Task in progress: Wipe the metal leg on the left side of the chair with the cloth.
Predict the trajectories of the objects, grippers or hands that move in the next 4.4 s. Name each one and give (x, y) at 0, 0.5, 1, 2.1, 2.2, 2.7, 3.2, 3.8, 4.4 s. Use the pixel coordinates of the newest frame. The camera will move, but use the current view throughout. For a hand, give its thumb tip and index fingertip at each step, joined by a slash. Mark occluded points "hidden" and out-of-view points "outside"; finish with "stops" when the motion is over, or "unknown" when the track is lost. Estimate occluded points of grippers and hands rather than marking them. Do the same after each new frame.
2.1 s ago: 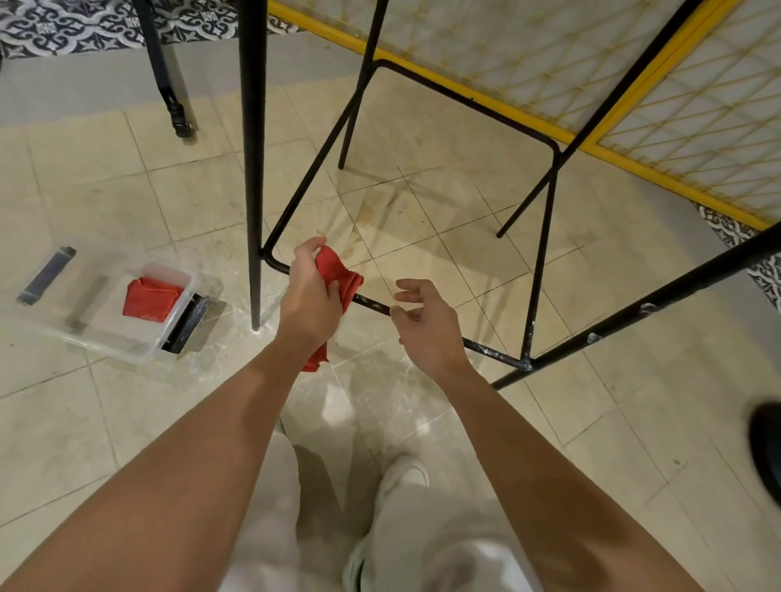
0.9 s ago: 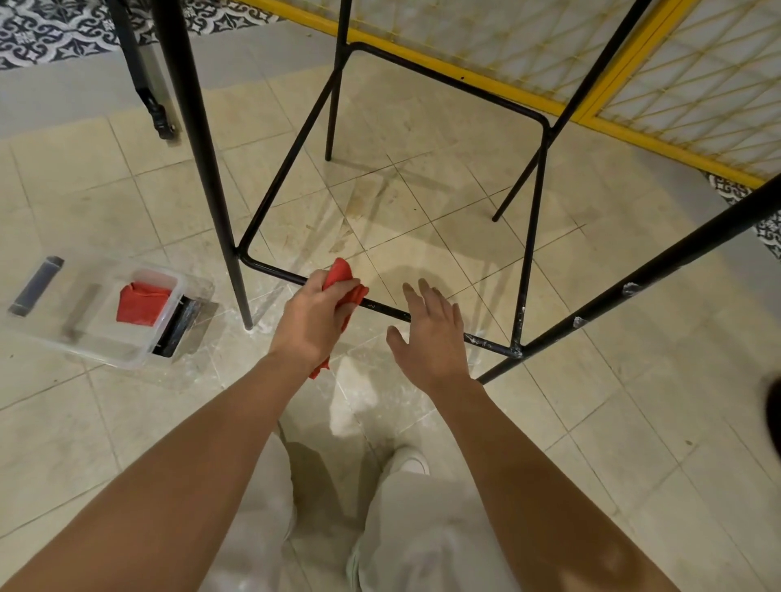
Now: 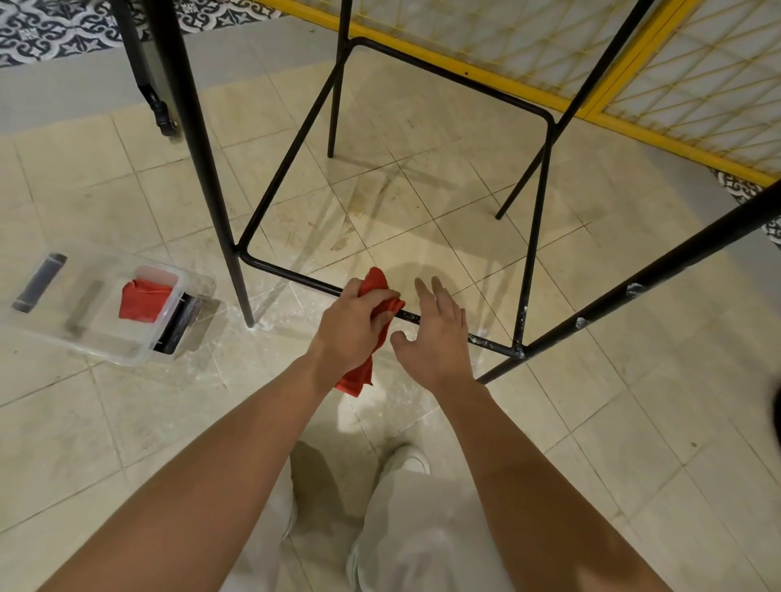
red cloth: (377, 320) (285, 268) (346, 303) (429, 316) (424, 316) (452, 356) (467, 367) (469, 363) (397, 339)
left hand: (389, 307)/(394, 286) (297, 277)/(298, 258) (358, 302)/(365, 279) (436, 326)/(445, 289) (426, 321)/(434, 290) (465, 348)/(475, 313) (474, 342)/(477, 316) (491, 353)/(497, 322) (403, 315)/(404, 296)
right hand: (396, 328)/(419, 274) (387, 328)/(407, 275) (406, 335)/(429, 280) (459, 376)/(486, 318) (466, 377)/(490, 321) (483, 363)/(504, 316) (541, 362)/(560, 346) (516, 371)/(543, 342) (514, 368)/(556, 341)

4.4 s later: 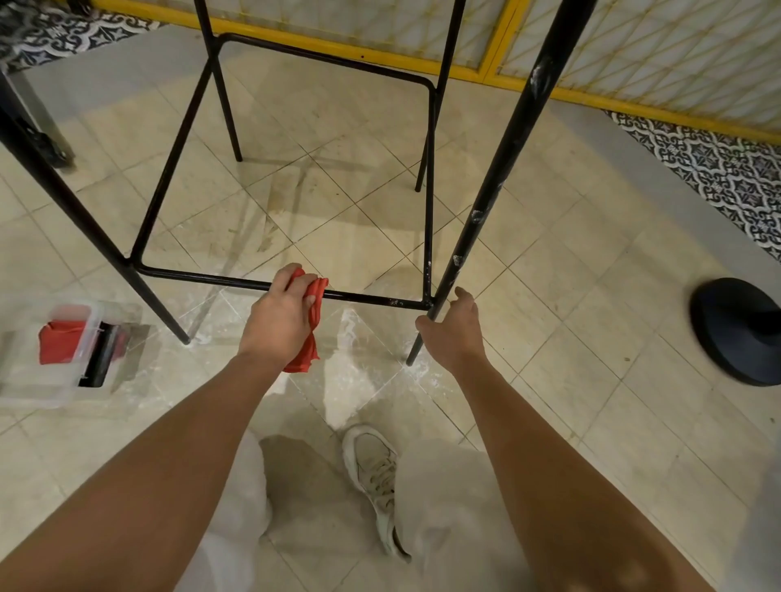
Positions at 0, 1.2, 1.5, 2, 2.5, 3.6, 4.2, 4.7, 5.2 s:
red cloth: (311, 315) (401, 335) (413, 336) (424, 342) (422, 341) (424, 344) (427, 294) (419, 291) (414, 295)
left hand: (309, 291)/(311, 274) (396, 294)/(397, 283) (411, 308)/(418, 292) (421, 321)/(430, 303) (430, 299)/(431, 304) (421, 289)/(426, 283) (432, 255)/(429, 247) (431, 251)/(431, 247) (435, 251)/(439, 250)
right hand: (421, 318)/(459, 285) (428, 327)/(448, 283) (434, 323)/(444, 284) (436, 322)/(444, 284) (437, 316)/(443, 282) (437, 320)/(443, 285) (444, 313)/(464, 270) (437, 313)/(457, 269) (436, 314)/(459, 268)

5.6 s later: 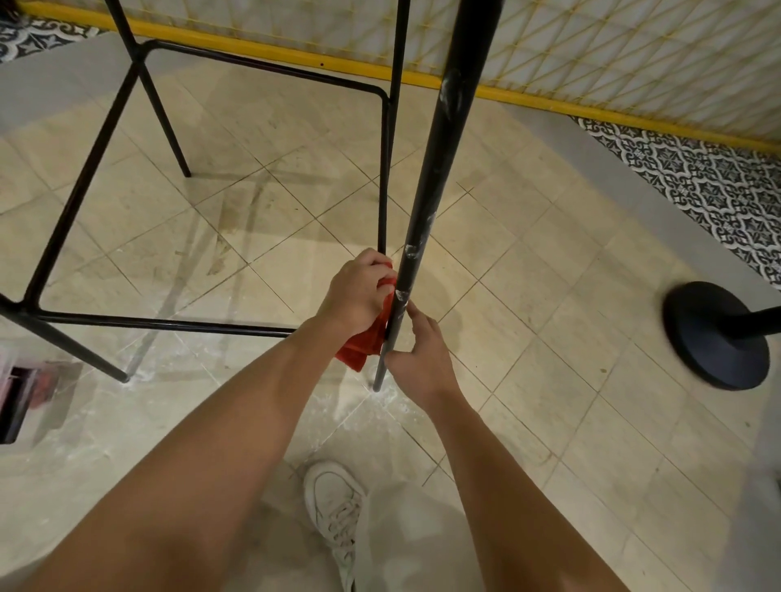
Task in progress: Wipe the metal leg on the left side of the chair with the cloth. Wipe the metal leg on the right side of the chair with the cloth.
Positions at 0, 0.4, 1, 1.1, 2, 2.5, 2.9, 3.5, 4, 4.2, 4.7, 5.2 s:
red cloth: (371, 327) (377, 325) (374, 339) (374, 341) (356, 346) (364, 351) (368, 353) (380, 392) hidden hidden hidden hidden
left hand: (387, 281)/(394, 275) (380, 335)/(387, 317) (380, 330)/(384, 314) (379, 336)/(382, 320) (359, 346)/(368, 331) (368, 337)/(376, 327) (365, 348)/(379, 329) (385, 372)/(401, 319) unknown
right hand: (384, 353)/(409, 298) (395, 359)/(409, 300) (392, 360)/(401, 306) (393, 360)/(403, 305) (392, 362)/(401, 308) (390, 367)/(400, 313) (393, 373)/(409, 315) (421, 385)/(433, 331) unknown

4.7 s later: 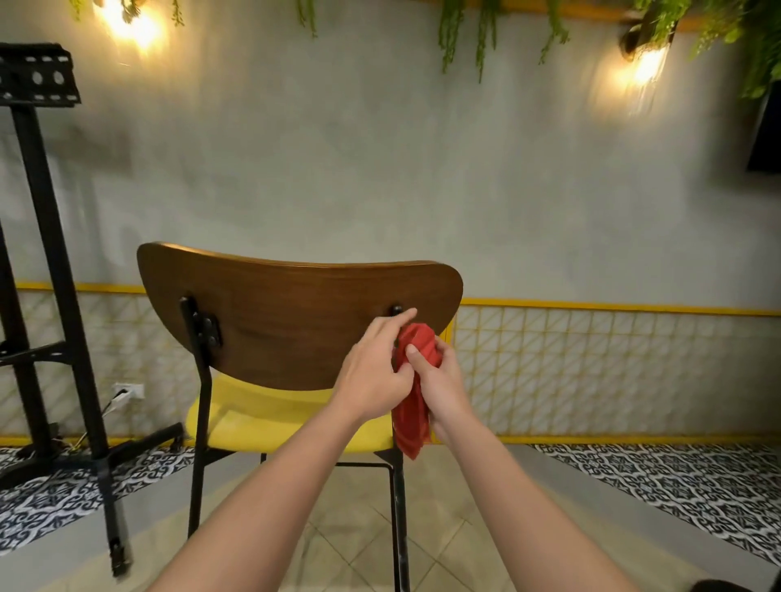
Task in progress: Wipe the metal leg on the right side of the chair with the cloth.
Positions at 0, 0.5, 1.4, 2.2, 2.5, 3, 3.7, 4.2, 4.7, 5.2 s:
red cloth: (412, 385) (404, 347) (405, 322) (387, 342) (386, 335) (386, 329) (386, 333) (401, 342) (409, 348) (412, 387)
left hand: (406, 359)/(415, 308) (377, 319)/(375, 276) (366, 339)/(369, 292) (363, 343)/(365, 287) (363, 348)/(363, 290) (364, 351)/(362, 292) (365, 356)/(364, 300) (363, 361)/(365, 307) (362, 377)/(367, 324) (367, 386)/(371, 334)
right hand: (408, 345)/(419, 337) (394, 314)/(409, 311) (394, 312)/(402, 309) (390, 351)/(388, 335) (389, 349)/(389, 326) (389, 338)/(390, 316) (392, 351)/(390, 331) (396, 329)/(406, 309) (407, 348)/(408, 324) (397, 364)/(396, 354)

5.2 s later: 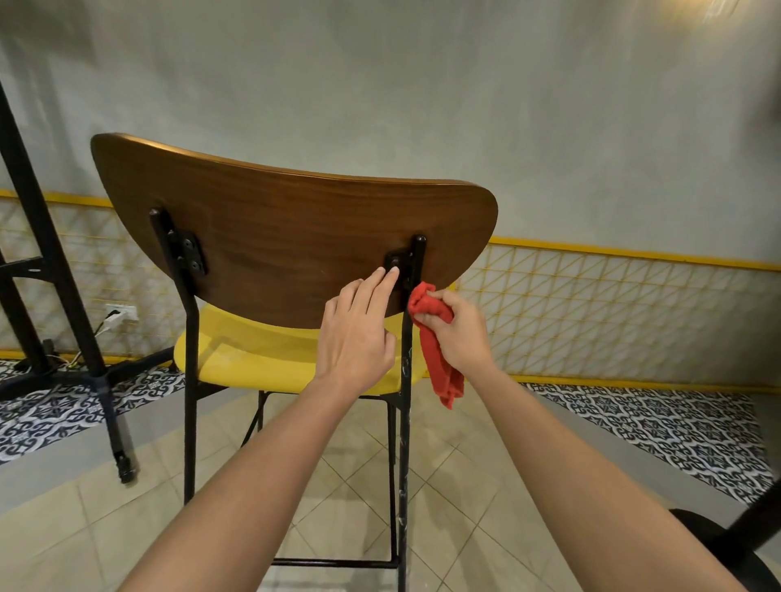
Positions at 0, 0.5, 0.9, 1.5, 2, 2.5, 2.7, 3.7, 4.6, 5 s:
red cloth: (432, 336) (419, 318) (412, 314) (409, 347) (406, 356) (408, 370) (410, 366) (437, 377) (417, 382) (424, 417)
left hand: (381, 332)/(389, 273) (383, 332)/(389, 273) (378, 350)/(384, 293) (379, 351)/(379, 308) (381, 364)/(378, 324) (392, 380)/(374, 337) (393, 387)/(371, 342) (389, 380)/(372, 343) stops
right hand: (416, 309)/(416, 298) (424, 321)/(415, 310) (422, 332)/(405, 305) (419, 357)/(402, 333) (412, 371)/(400, 347) (414, 379)/(401, 359) (418, 380)/(404, 358) (435, 357)/(435, 334) (408, 344)/(409, 339) (406, 383)/(410, 374)

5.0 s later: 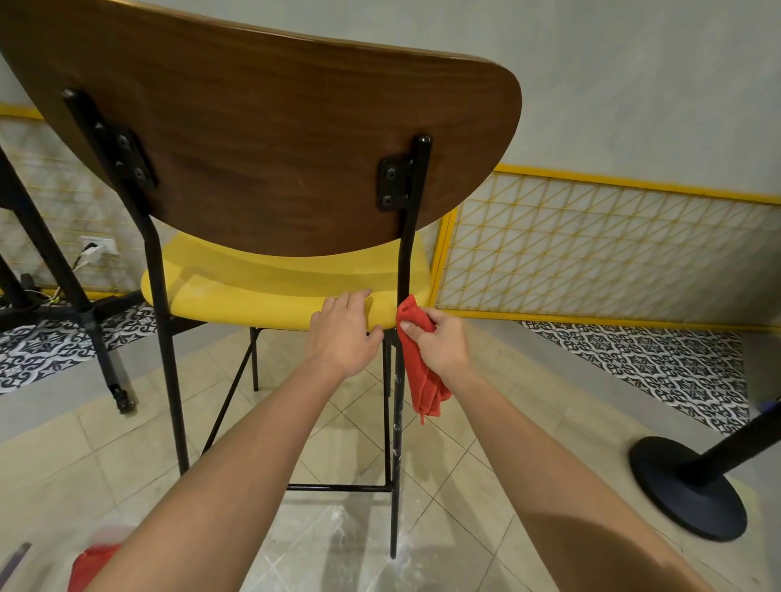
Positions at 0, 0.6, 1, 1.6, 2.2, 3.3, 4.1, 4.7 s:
red cloth: (420, 354) (421, 357) (413, 363) (410, 381) (411, 388) (411, 404) (424, 416) (373, 406)
left hand: (381, 317)/(365, 279) (377, 327)/(365, 285) (377, 334)/(372, 294) (369, 348)/(369, 317) (370, 366)/(369, 338) (371, 379)/(369, 353) (397, 387)/(384, 369) (360, 361)/(355, 368)
right hand: (401, 318)/(406, 308) (402, 320)/(406, 310) (399, 325)/(406, 314) (399, 342)/(402, 339) (398, 352)/(400, 356) (406, 372)/(401, 366) (405, 386)/(413, 375) (414, 374)/(412, 361)

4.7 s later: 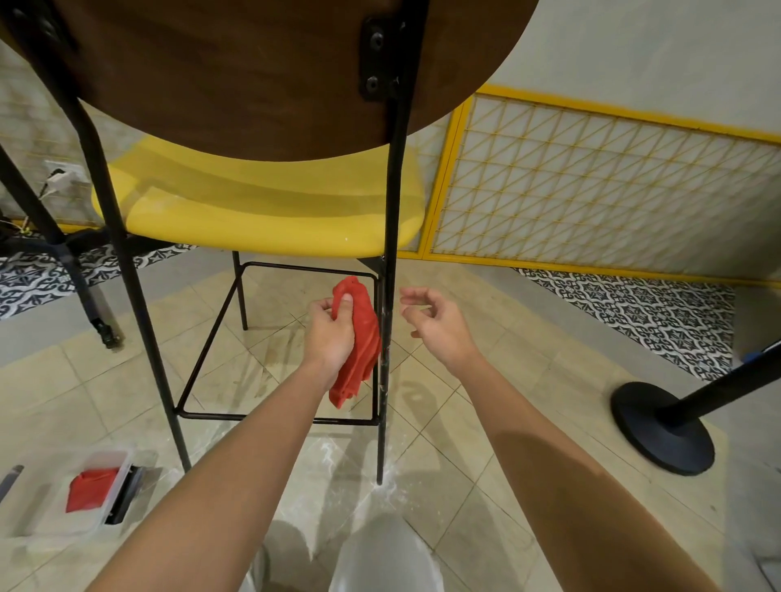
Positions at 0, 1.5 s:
red cloth: (358, 338) (377, 351)
left hand: (344, 290)/(339, 299) (373, 310)/(381, 303)

